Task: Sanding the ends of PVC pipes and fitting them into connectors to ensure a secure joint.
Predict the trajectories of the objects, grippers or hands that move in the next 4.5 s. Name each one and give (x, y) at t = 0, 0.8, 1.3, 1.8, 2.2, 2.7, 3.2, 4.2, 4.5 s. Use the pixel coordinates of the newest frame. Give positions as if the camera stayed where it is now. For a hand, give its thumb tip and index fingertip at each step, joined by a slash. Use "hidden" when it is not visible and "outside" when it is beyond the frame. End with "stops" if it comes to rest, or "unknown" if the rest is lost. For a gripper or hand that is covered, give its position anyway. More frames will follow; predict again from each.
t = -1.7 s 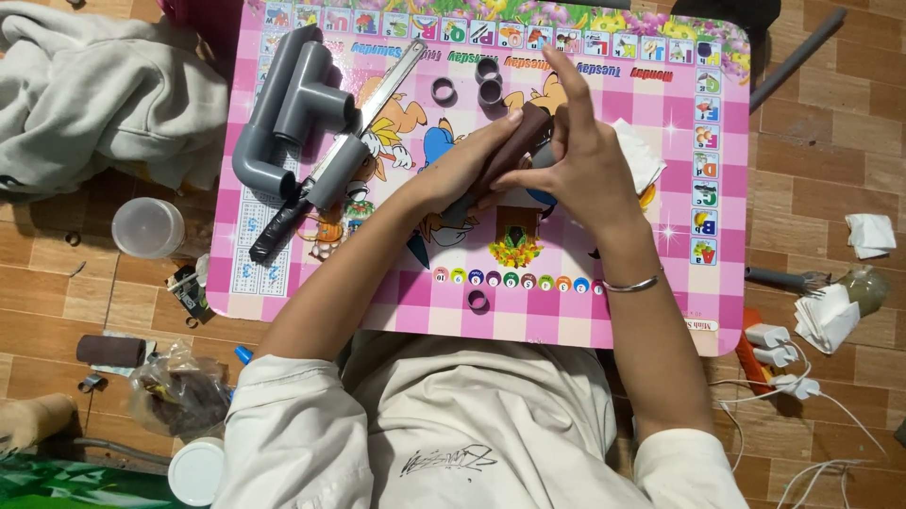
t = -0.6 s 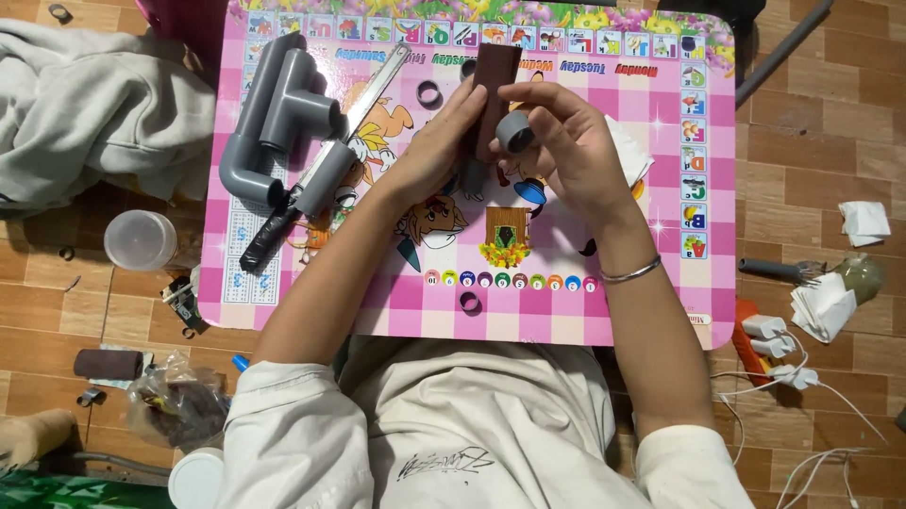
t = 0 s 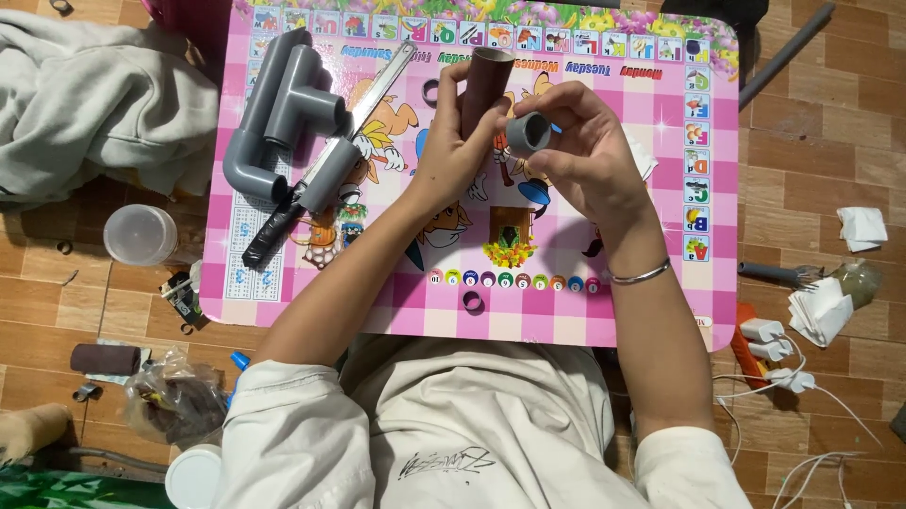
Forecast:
grey pipe wrapped in brown sandpaper: (483, 96) (487, 112) (484, 119) (482, 118) (483, 124) (481, 128) (475, 122) (477, 117) (483, 122)
short grey PVC connector piece: (528, 134) (529, 112) (511, 103) (508, 108) (517, 100) (519, 97) (495, 121) (466, 166) (521, 106)
left hand: (502, 114)/(483, 67) (502, 105)/(496, 71) (487, 88)/(489, 57) (478, 80)/(511, 74) (471, 79)/(520, 68) (476, 84)/(522, 72) (470, 76)/(512, 99) (465, 82)/(495, 69) (473, 82)/(504, 102)
right hand: (534, 165)/(545, 106) (515, 135)/(526, 90) (512, 126)/(517, 89) (508, 129)/(514, 93) (514, 120)/(523, 87) (513, 116)/(525, 83) (494, 139)/(498, 110) (466, 186)/(463, 160) (518, 127)/(523, 93)

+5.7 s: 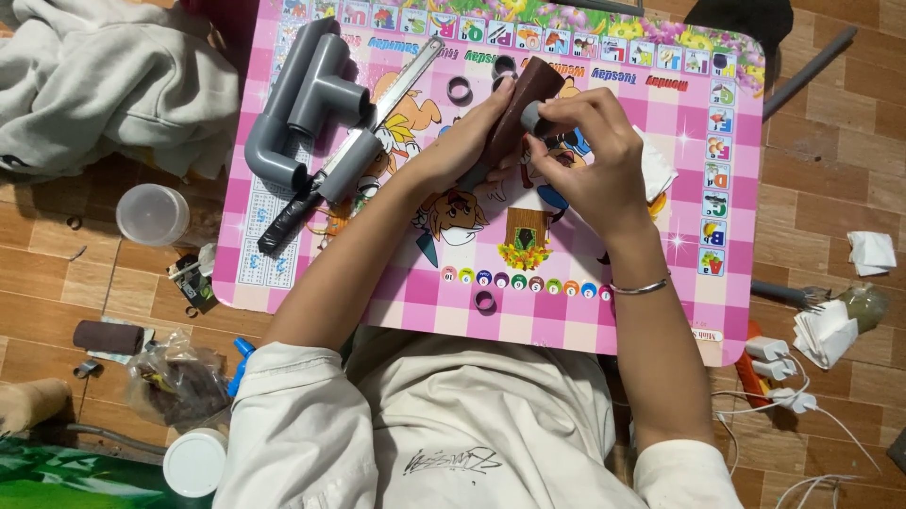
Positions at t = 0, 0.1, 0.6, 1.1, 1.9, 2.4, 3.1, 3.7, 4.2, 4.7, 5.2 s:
grey pipe wrapped in brown sandpaper: (515, 119) (518, 119) (514, 118) (512, 111) (512, 122) (520, 128) (509, 112) (504, 118) (509, 115) (512, 111) (536, 138)
short grey PVC connector piece: (537, 119) (543, 117) (542, 107) (491, 170) (535, 117) (564, 103) (485, 165) (614, 80) (608, 118) (606, 89) (599, 74)
left hand: (506, 83)/(532, 139) (509, 86)/(530, 150) (501, 84)/(537, 120) (495, 85)/(524, 71) (502, 91)/(526, 107) (511, 102)/(535, 130) (495, 82)/(522, 120) (509, 94)/(520, 121) (519, 130)/(526, 116) (516, 124)/(528, 89) (532, 176)/(550, 127)
right hand: (535, 138)/(543, 113) (541, 136)/(550, 109) (539, 124)/(551, 98) (497, 188)/(496, 163) (535, 139)/(537, 112) (565, 117)/(571, 98) (487, 186)/(488, 159) (617, 90)/(630, 62) (617, 140)/(605, 89) (598, 116)/(619, 60) (590, 92)/(610, 55)

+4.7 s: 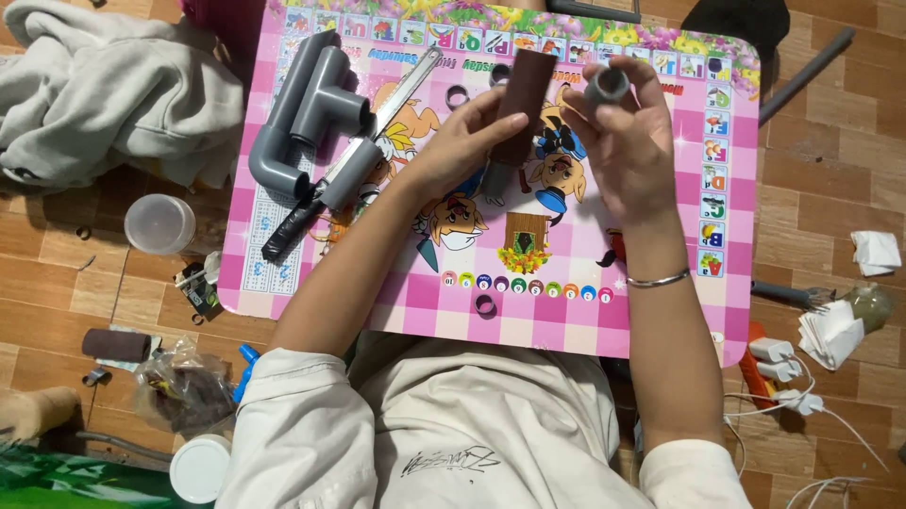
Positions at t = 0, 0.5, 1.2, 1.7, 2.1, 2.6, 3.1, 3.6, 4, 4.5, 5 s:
grey pipe wrapped in brown sandpaper: (517, 113) (540, 139) (524, 116) (516, 119) (515, 125) (484, 108) (485, 105) (493, 107) (494, 107) (494, 106) (486, 104)
short grey PVC connector piece: (609, 88) (601, 73) (619, 81) (606, 86) (596, 89) (517, 126) (509, 126) (514, 130) (516, 131) (516, 131) (509, 129)
left hand: (520, 125)/(532, 91) (538, 176)/(555, 127) (525, 145)/(533, 96) (529, 138)/(531, 94) (529, 150)/(528, 125) (507, 102)/(502, 121) (507, 108)/(502, 118) (513, 102)/(511, 120) (514, 101)/(510, 121) (517, 97)/(510, 119) (507, 103)/(501, 119)
right hand: (601, 114)/(620, 59) (593, 92)/(612, 54) (591, 111)/(630, 58) (570, 112)/(619, 66) (561, 115)/(602, 71) (512, 137)/(524, 95) (812, 292)/(818, 276) (677, 327)/(687, 316) (685, 326)/(687, 310) (688, 324)/(690, 308) (690, 320)/(693, 306)

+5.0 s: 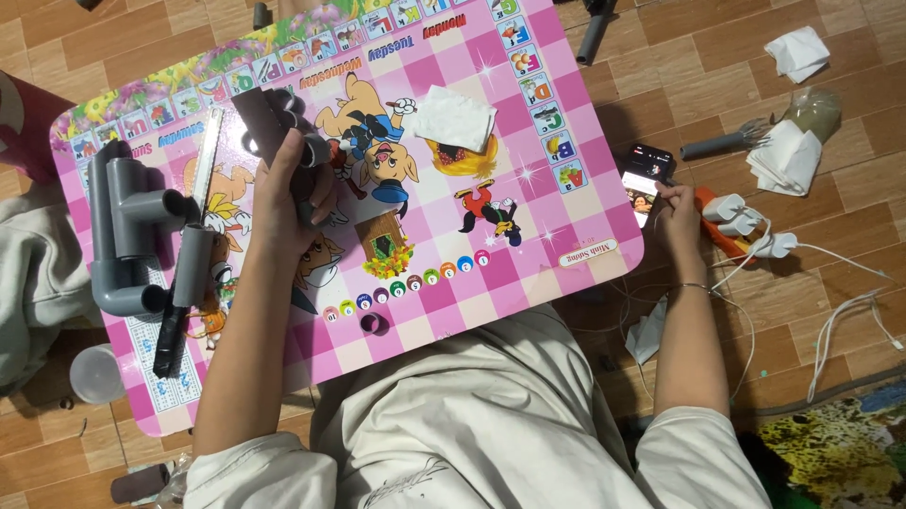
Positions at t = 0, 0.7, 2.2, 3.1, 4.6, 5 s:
left hand: (289, 131)/(304, 144) (288, 128)/(307, 143) (293, 134)/(309, 149) (291, 134)/(309, 150) (300, 144)/(320, 148) (305, 146)/(320, 146)
right hand: (669, 211)/(666, 196) (661, 206)/(663, 197) (693, 179)/(662, 200) (684, 185)/(662, 192) (356, 194)/(325, 99) (329, 171)/(315, 133)

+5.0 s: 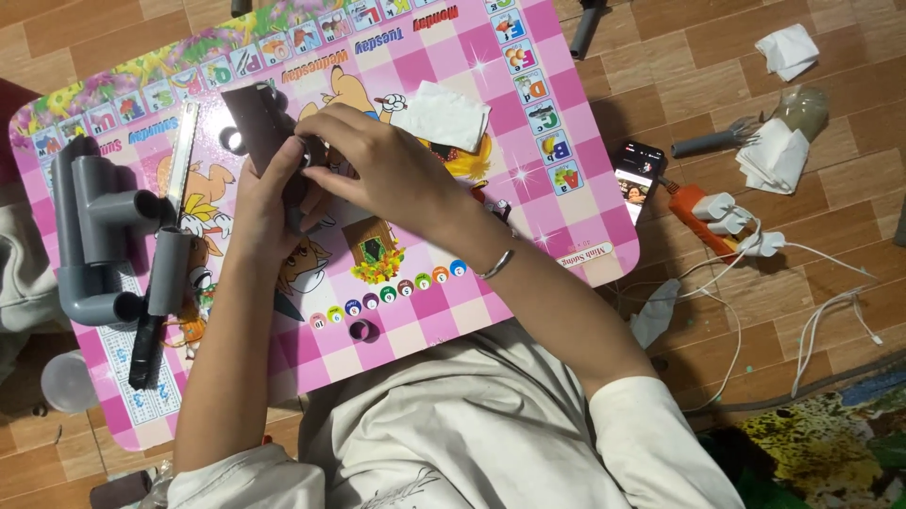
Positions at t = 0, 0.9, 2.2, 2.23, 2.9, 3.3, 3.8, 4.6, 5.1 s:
grey pipe wrapped in brown sandpaper: (265, 143) (269, 143) (290, 143) (290, 141) (305, 131) (318, 122) (317, 116) (309, 108) (304, 108)
left hand: (291, 144)/(307, 144) (287, 135)/(307, 150) (266, 143)/(293, 125) (269, 142)/(293, 121) (289, 144)/(311, 131) (293, 143)/(311, 124) (284, 148)/(304, 120) (254, 134)/(290, 115) (265, 141)/(279, 107)
right hand: (318, 172)/(303, 131) (306, 153)/(309, 122) (298, 157)/(317, 141) (299, 155)/(317, 138) (321, 126)/(327, 125) (345, 111)/(345, 106) (354, 98)/(351, 94) (359, 85)/(355, 82) (359, 84)/(355, 81)

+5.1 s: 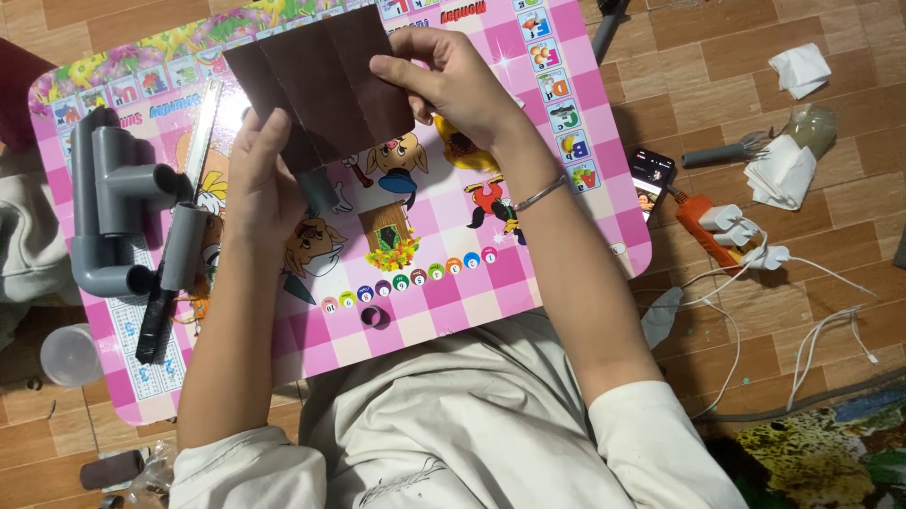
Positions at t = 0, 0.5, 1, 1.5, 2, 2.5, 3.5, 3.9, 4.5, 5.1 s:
grey pipe wrapped in brown sandpaper: (321, 89) (328, 95) (337, 94) (331, 101) (326, 108) (326, 102) (303, 102) (312, 101) (311, 109) (281, 130)
left hand: (281, 120)/(295, 87) (317, 143)/(293, 79) (328, 150)/(298, 92) (321, 147)/(298, 84) (306, 149)/(303, 102) (294, 137)/(304, 94) (272, 109)/(286, 75) (270, 107)/(281, 67) (294, 120)/(310, 77) (283, 104)/(307, 108)
right hand: (378, 68)/(374, 65) (395, 62)/(386, 47) (395, 65)/(385, 54) (392, 70)/(389, 65) (389, 73)/(391, 69) (384, 70)/(384, 65) (344, 91)/(358, 92) (337, 96)/(352, 92) (319, 119)/(336, 104) (363, 108)/(343, 65)

